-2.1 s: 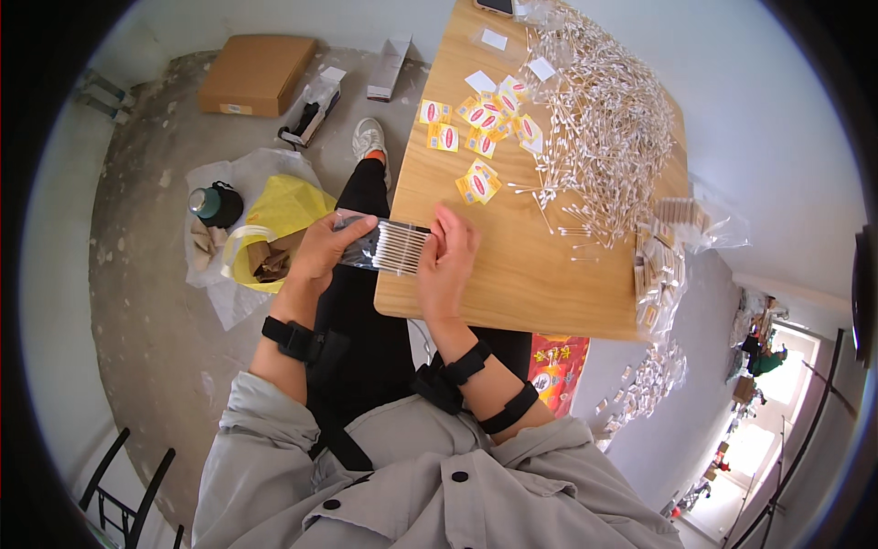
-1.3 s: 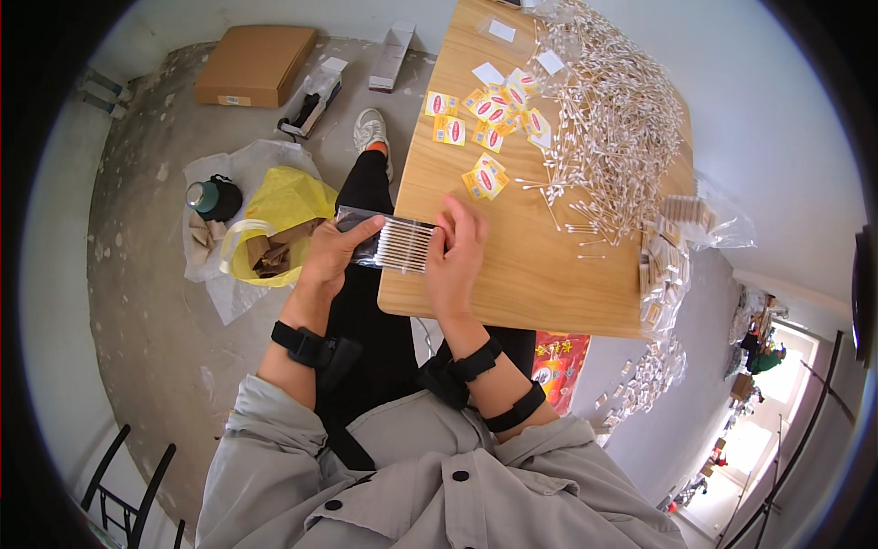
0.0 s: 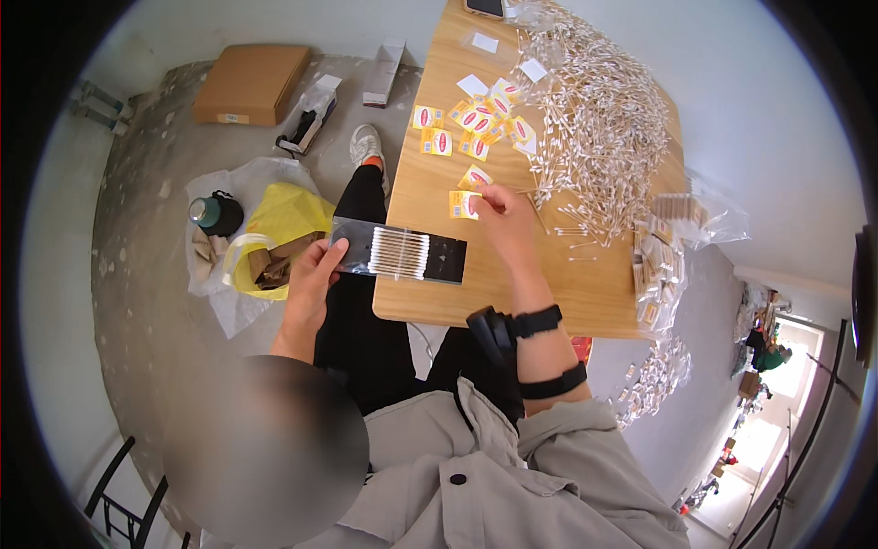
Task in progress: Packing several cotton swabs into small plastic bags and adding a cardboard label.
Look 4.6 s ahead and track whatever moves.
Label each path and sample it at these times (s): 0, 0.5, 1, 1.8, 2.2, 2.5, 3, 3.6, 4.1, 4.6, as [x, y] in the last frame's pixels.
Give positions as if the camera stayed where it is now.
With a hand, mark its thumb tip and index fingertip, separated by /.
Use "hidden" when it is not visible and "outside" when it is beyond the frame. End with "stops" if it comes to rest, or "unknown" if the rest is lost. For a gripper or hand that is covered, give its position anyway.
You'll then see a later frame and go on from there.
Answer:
yellow cardboard label: [464, 205] [427, 254] [406, 260] [395, 255] [394, 255] [387, 256] [379, 253] stops
row of cotton swabs: hidden hidden hidden hidden hidden hidden hidden hidden [521, 257] [506, 242]
left hand: [340, 239]/[342, 249] [363, 251]/[360, 256] [371, 259]/[364, 256] [360, 251]/[358, 257] [360, 223]/[360, 232] [361, 224]/[357, 231] [304, 232]/[293, 226] [504, 298]/[515, 249] [513, 322]/[523, 266] [511, 323]/[517, 266]
right hand: [469, 200]/[474, 197] [438, 253]/[443, 244] [414, 256]/[423, 246] [422, 261]/[437, 241] [437, 235]/[442, 207] [431, 234]/[430, 206] [488, 230]/[516, 212] [572, 260]/[585, 246] [536, 250]/[540, 238] [524, 244]/[525, 233]

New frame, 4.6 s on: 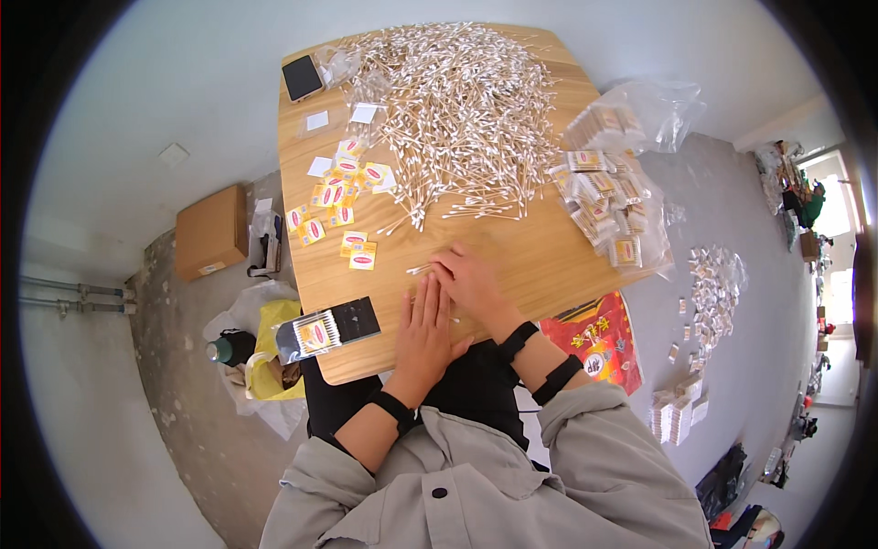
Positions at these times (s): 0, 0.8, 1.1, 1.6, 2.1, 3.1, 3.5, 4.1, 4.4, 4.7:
row of cotton swabs: [423, 270] [425, 273] [415, 274] [436, 285] [437, 284] [446, 283] [444, 284] [433, 288] [425, 291] [423, 292]
left hand: [471, 338]/[443, 286] [466, 335]/[439, 285] [468, 335]/[437, 283] [454, 325]/[427, 277] [459, 328]/[435, 282] [460, 331]/[429, 276] [449, 306]/[428, 252] [444, 316]/[411, 268] [435, 322]/[381, 275] [440, 326]/[388, 276]
right hand: [441, 263]/[437, 253] [448, 248]/[451, 242] [433, 261]/[434, 258] [487, 233]/[493, 217] [459, 248]/[462, 236] [458, 253]/[452, 246] [482, 255]/[472, 240] [459, 250]/[440, 234] [467, 256]/[446, 238] [456, 258]/[442, 240]

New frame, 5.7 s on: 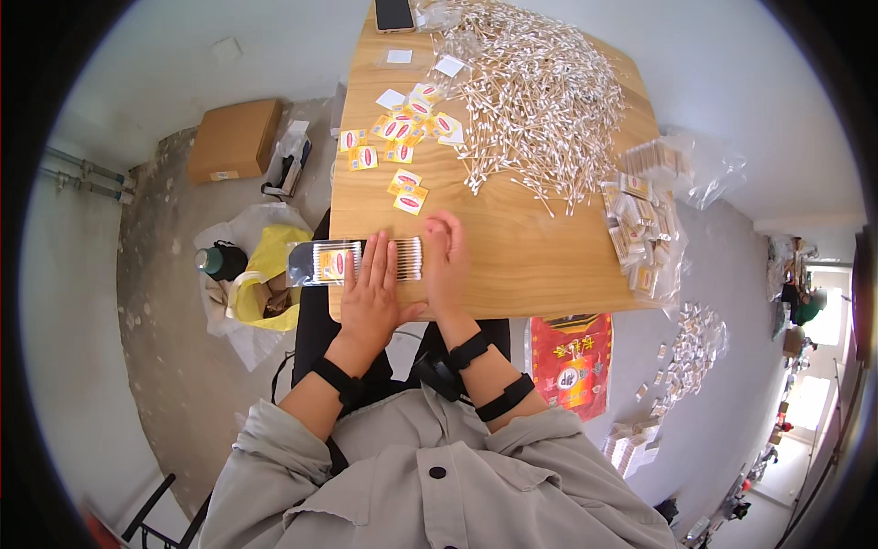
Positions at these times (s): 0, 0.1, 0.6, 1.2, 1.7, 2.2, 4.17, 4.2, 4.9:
row of cotton swabs: [399, 258] [397, 258] [394, 260] [397, 261] [393, 261] [392, 259] [384, 260] [382, 260] [361, 261]
left hand: [421, 307]/[388, 241] [418, 306]/[385, 242] [422, 307]/[390, 241] [420, 307]/[387, 243] [399, 287]/[388, 242] [410, 292]/[387, 241] [319, 245]/[322, 246] stops
right hand: [437, 227]/[431, 213] [442, 229]/[447, 211] [418, 232]/[437, 200] [474, 231]/[493, 202] [418, 237]/[417, 200] [418, 235]/[414, 198] [419, 227]/[413, 199] [416, 225]/[412, 199] [390, 226]/[387, 198]

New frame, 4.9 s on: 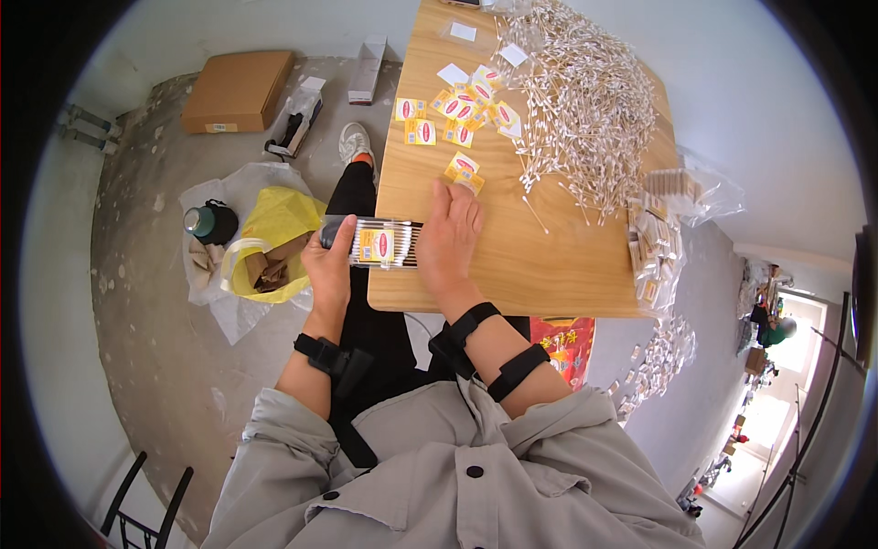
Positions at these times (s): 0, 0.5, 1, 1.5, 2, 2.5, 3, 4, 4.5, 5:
row of cotton swabs: [402, 243] [407, 243] [400, 243] [384, 242] stops
bunch of cotton swabs: hidden hidden hidden hidden hidden [522, 167] [527, 185] [507, 199] [493, 230] [467, 231]
left hand: [349, 217]/[352, 223] [351, 216]/[351, 224] [344, 214]/[352, 224] [348, 217]/[353, 232] [311, 232]/[300, 227] [497, 283]/[491, 231] [494, 284]/[493, 232] [494, 282]/[494, 232] [499, 282]/[497, 232] [482, 289]/[485, 245]
right hand: [436, 210]/[439, 180] [441, 208]/[450, 182] [430, 226]/[430, 200] [414, 225]/[415, 197] [500, 223]/[524, 208] [506, 200]/[524, 190] [535, 209]/[540, 194] [523, 226]/[527, 215] [507, 233]/[513, 220] [465, 197]/[469, 196]

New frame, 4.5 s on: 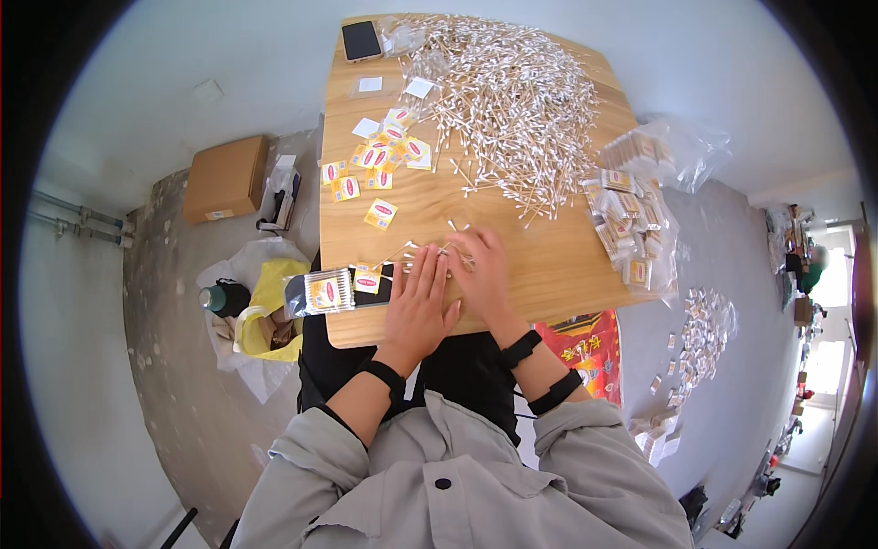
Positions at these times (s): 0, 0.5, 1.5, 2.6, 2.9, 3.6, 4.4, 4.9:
bunch of cotton swabs: [434, 257] [419, 264] [450, 263] [443, 271] [446, 268] [446, 261] [455, 275] [452, 275]
left hand: [457, 304]/[441, 258] [448, 315]/[440, 272] [456, 307]/[443, 260] [449, 301]/[428, 256] [450, 301]/[431, 255] [463, 316]/[430, 246] [469, 320]/[450, 260] [456, 300]/[437, 248]
right hand: [447, 256]/[448, 242] [408, 233]/[411, 232] [471, 222]/[478, 207] [438, 265]/[440, 251] [464, 269]/[470, 249] [485, 256]/[492, 251] [469, 247]/[472, 241] [501, 262]/[496, 248]

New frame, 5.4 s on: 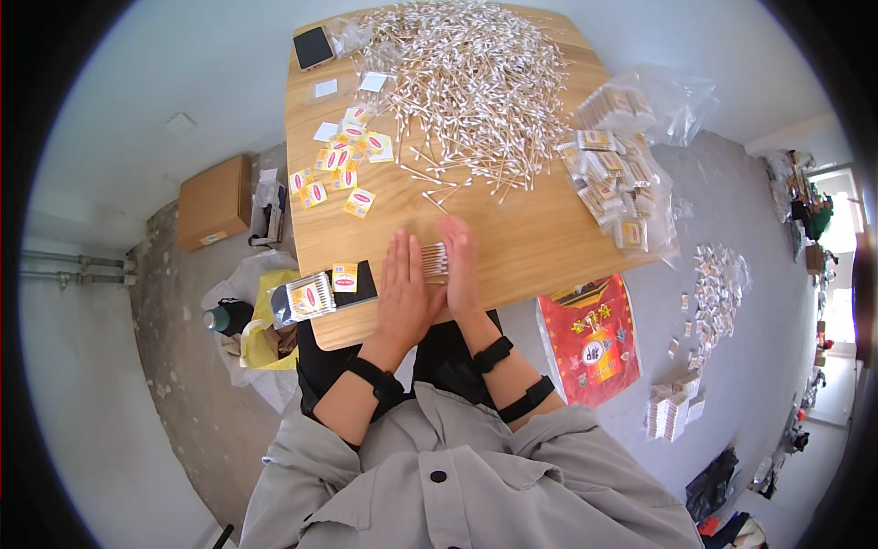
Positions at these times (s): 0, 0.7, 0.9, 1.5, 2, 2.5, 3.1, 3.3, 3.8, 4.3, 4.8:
left hand: [444, 287]/[411, 236] [433, 297]/[388, 248] [437, 302]/[404, 248] [431, 299]/[381, 251] [431, 300]/[385, 252] [437, 306]/[407, 254] unknown
right hand: [458, 235]/[448, 216] [457, 236]/[453, 218] [452, 259]/[453, 241] [449, 264]/[451, 255] [447, 261]/[449, 256] [446, 262]/[446, 257] [448, 261]/[449, 257] [445, 271]/[445, 260] [445, 275]/[443, 266] stops

